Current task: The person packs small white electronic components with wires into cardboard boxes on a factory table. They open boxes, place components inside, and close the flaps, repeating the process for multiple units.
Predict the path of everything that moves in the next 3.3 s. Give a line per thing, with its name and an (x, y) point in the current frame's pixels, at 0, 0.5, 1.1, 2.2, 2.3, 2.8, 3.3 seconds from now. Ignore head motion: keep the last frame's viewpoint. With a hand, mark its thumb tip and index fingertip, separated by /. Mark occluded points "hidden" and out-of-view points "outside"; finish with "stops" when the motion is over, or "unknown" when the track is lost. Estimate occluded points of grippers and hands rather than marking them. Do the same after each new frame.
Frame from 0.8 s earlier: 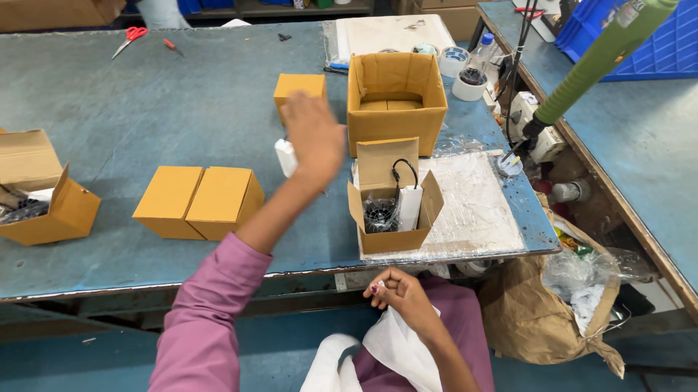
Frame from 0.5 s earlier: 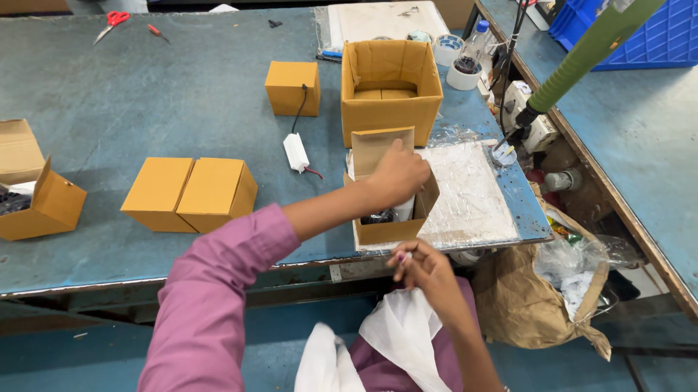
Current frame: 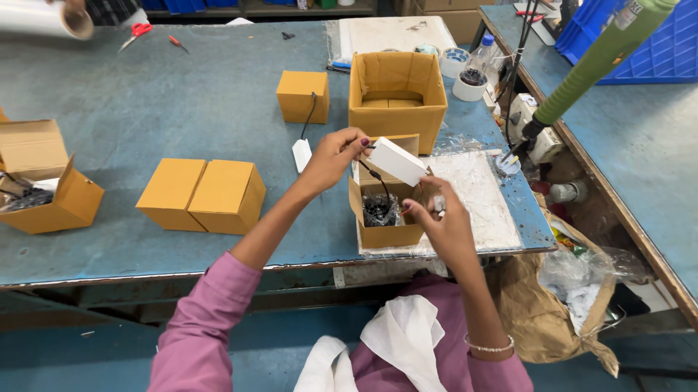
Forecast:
white LED driver with black cable: (398, 161) (396, 179) (412, 211) (404, 217) (406, 218) hidden hidden
small white wire connector: (438, 204) (443, 206) (449, 208) (451, 187) (456, 186) (458, 191) (459, 193)
left hand: (367, 141)/(368, 152) (374, 145)/(369, 144) (425, 182)/(431, 180) (426, 188)/(428, 186) (430, 190)/(431, 190) (438, 195)/(437, 195) (435, 199)/(434, 203)
right hand: (411, 206)/(425, 181) (424, 212)/(417, 206) (439, 212)/(425, 202) (451, 196)/(444, 175) (456, 195)/(449, 172) (456, 201)/(452, 184) (464, 195)/(455, 185)

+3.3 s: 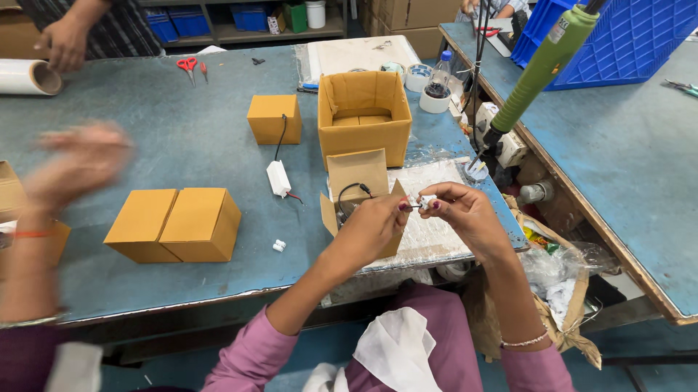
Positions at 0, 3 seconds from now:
white LED driver with black cable: (278, 179) (261, 216)
left hand: (403, 210)/(403, 214) (284, 225)/(275, 220)

